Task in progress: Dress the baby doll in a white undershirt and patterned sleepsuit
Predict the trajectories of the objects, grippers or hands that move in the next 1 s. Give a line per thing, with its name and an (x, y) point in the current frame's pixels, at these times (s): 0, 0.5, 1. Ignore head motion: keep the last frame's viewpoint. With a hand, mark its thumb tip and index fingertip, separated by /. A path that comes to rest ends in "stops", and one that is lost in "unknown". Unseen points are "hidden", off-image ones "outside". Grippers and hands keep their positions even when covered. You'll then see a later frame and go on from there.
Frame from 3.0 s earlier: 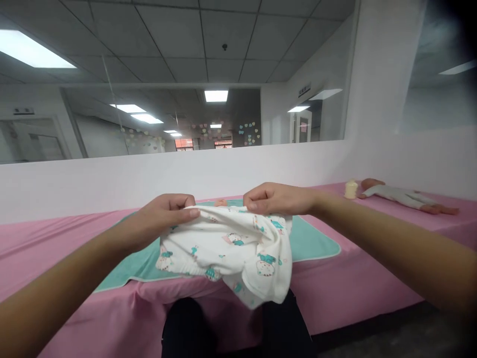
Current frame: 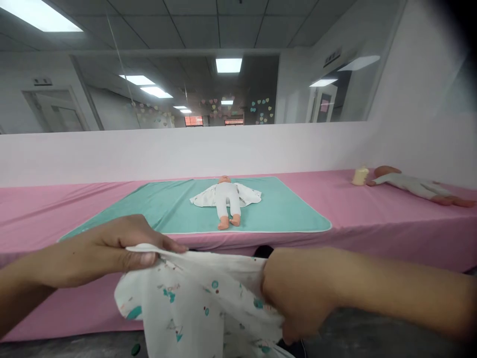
white patterned baby garment: (205, 303) (255, 309) (212, 269)
right hand: (287, 340)/(294, 316) (230, 249)/(225, 255) (240, 284)/(207, 273)

